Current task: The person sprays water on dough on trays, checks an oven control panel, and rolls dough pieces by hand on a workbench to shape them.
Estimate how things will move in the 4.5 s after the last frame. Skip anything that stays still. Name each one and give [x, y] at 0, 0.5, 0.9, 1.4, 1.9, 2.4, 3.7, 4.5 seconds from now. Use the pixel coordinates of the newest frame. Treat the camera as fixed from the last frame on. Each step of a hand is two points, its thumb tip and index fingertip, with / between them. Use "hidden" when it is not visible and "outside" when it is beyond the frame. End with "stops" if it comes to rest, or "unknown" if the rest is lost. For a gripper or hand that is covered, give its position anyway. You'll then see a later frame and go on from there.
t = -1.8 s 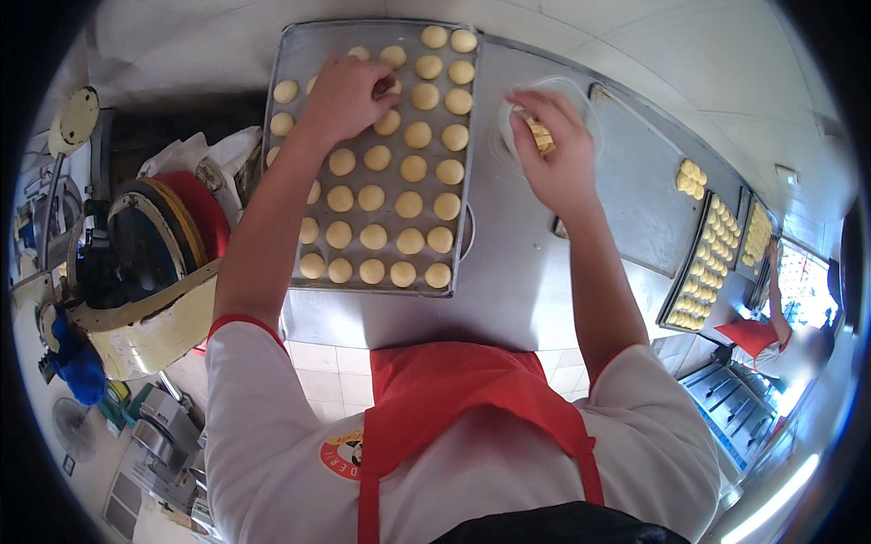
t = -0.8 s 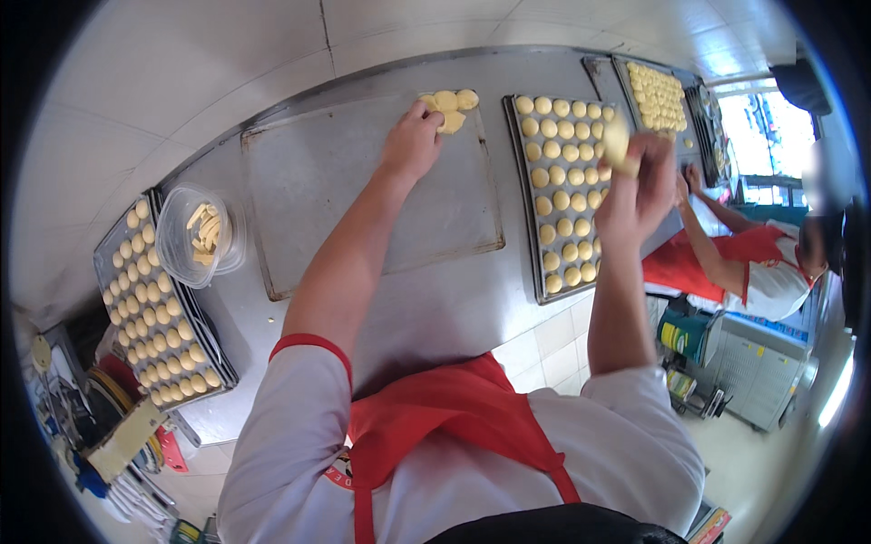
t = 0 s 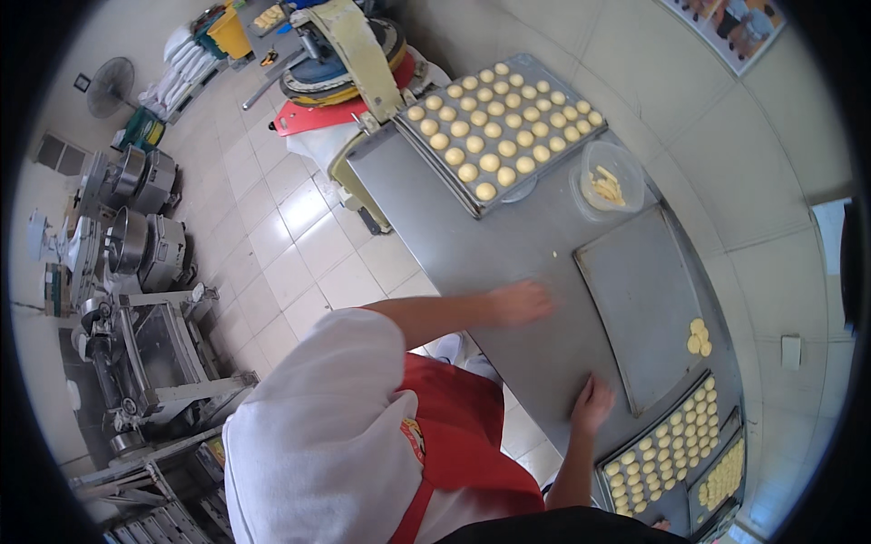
dough ball: hidden hidden hidden hidden [520, 309] [557, 82] [579, 73] hidden
dough ball: hidden hidden hidden hidden [565, 379] [580, 92] [590, 85] hidden
left hand: [537, 324]/[545, 316] [536, 338]/[541, 331] [535, 334]/[539, 328] [533, 347]/[542, 342] [521, 315]/[529, 298] [559, 85]/[560, 71] [537, 68]/[541, 62] [681, 359]/[686, 349]
right hand: [583, 382]/[586, 375] [574, 385]/[578, 374] [567, 382]/[572, 372] [543, 371]/[546, 362] [557, 379]/[565, 368] [576, 101]/[586, 90] [650, 296]/[663, 288] [697, 374]/[705, 373]

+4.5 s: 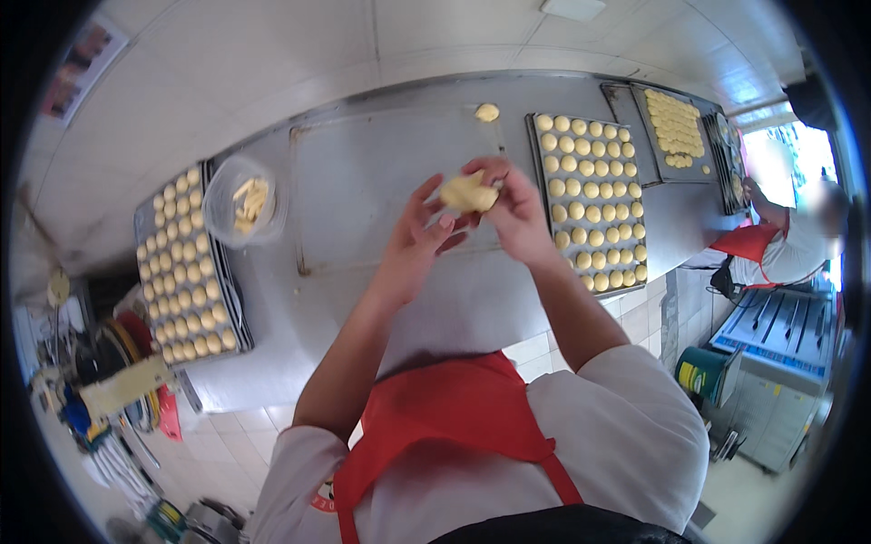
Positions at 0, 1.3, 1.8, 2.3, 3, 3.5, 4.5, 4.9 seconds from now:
dough ball: [457, 194] hidden hidden hidden hidden hidden [141, 235] [144, 231]
dough ball: [482, 197] hidden hidden hidden hidden hidden [148, 228] [153, 227]
left hand: [441, 219]/[440, 193] [372, 322]/[364, 313] [374, 313]/[369, 303] [369, 307]/[365, 300] [381, 320]/[375, 317] [377, 303]/[369, 298] [143, 239]/[137, 227] [145, 233]/[142, 222]
right hand: [477, 198]/[481, 186] [414, 332]/[411, 322] [410, 316]/[401, 307] [410, 293]/[399, 288] [413, 315]/[404, 309] [404, 301]/[396, 294] [152, 234]/[144, 226] [157, 229]/[148, 224]

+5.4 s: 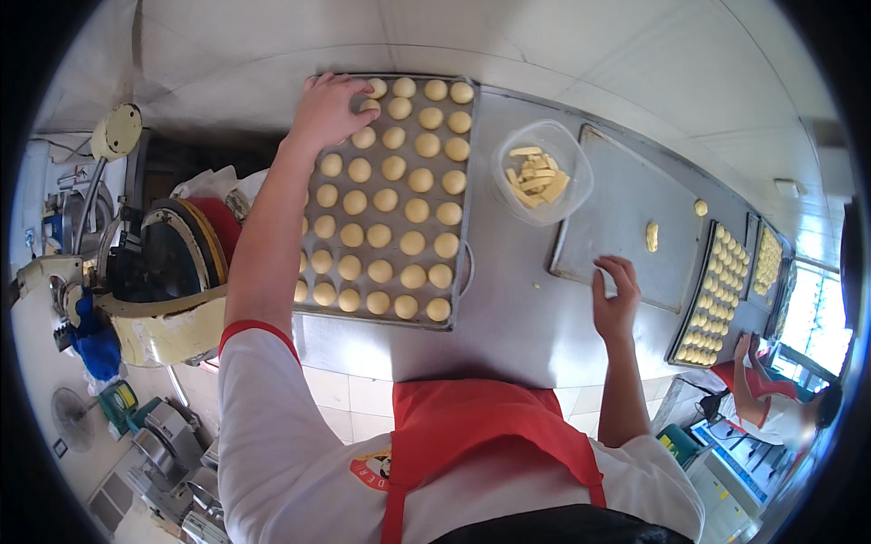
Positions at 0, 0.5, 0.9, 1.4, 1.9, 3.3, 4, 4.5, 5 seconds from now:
dough piece: [652, 237] [652, 237] [699, 210] [618, 354] hidden hidden [548, 349] [311, 133] [324, 84]
dough ball: [701, 207] [701, 207] [680, 257] [628, 346] hidden hidden [616, 347] [408, 158] [353, 87]
left hand: [363, 114]/[364, 98] [465, 91]/[442, 67] [618, 328]/[625, 317] [599, 351]/[599, 338] [555, 323]/[556, 311] [552, 321]/[558, 314] [550, 344]/[549, 333] [328, 139]/[314, 114] [325, 94]/[322, 76]
right hand: [599, 272]/[598, 262] [649, 260]/[657, 239] [690, 212]/[695, 205] [634, 339]/[637, 325] [580, 332]/[586, 324] [599, 328]/[602, 318] [611, 348]/[613, 337] [418, 173]/[410, 138] [358, 94]/[349, 81]

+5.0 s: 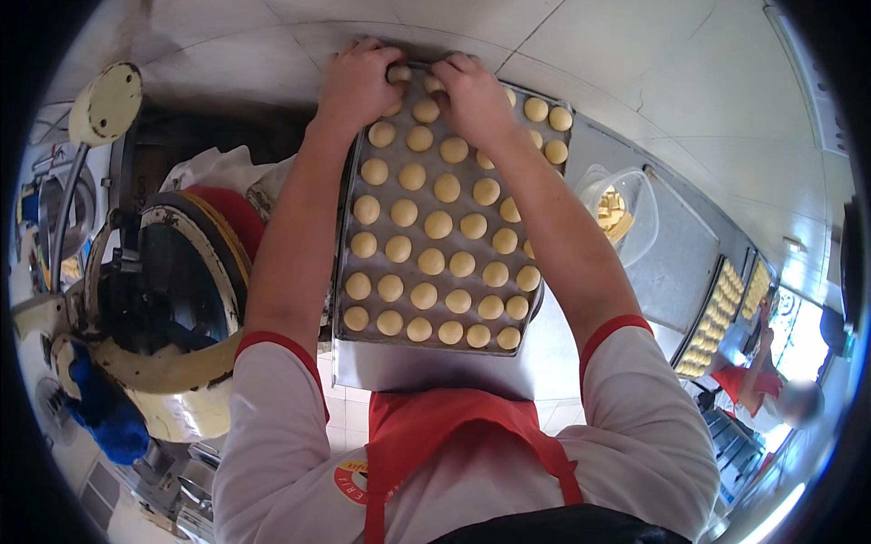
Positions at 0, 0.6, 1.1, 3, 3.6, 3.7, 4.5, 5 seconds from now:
metal baking tray of dough balls: [446, 215] [446, 215] [451, 223] [640, 475] [694, 449] [706, 445] [765, 378] [778, 362]
dough ball: [460, 125] [460, 125] [453, 114] [644, 503] [696, 470] [706, 465] [767, 393] [780, 375]
dough ball: [498, 127] [498, 127] [492, 115] [628, 507] [686, 473] [697, 468] [761, 396] [775, 379]
dough ball: [470, 95] [470, 95] [462, 83] [635, 515] [689, 480] [700, 474] [764, 401] [778, 382]
dough ball: [508, 98] [508, 98] [496, 91] [620, 517] [679, 482] [691, 477] [758, 404] [773, 385]
dough ball: [392, 106] [392, 106] [373, 102] [668, 502] [712, 468] [721, 462] [776, 388] [788, 371]
dough ball: [426, 110] [426, 110] [413, 105] [656, 503] [704, 470] [713, 463] [771, 391] [784, 373]
dough piece: [399, 73] [396, 76] [381, 65] [659, 507] [704, 473] [713, 466] [770, 393] [784, 374]
dough ball: [434, 84] [432, 82] [419, 71] [646, 509] [695, 475] [705, 468] [766, 396] [780, 377]
left hand: [398, 85]/[395, 62] [339, 222]/[333, 212] [325, 212]/[333, 207] [637, 512]/[644, 512] [707, 481]/[709, 483] [715, 467]/[716, 468] [768, 390]/[768, 392] [807, 333]/[805, 333]
right hand: [441, 94]/[432, 76] [547, 272]/[552, 259] [563, 259]/[553, 244] [606, 480]/[618, 476] [676, 451]/[682, 448] [689, 448]/[694, 445] [756, 382]/[756, 382] [770, 371]/[771, 367]

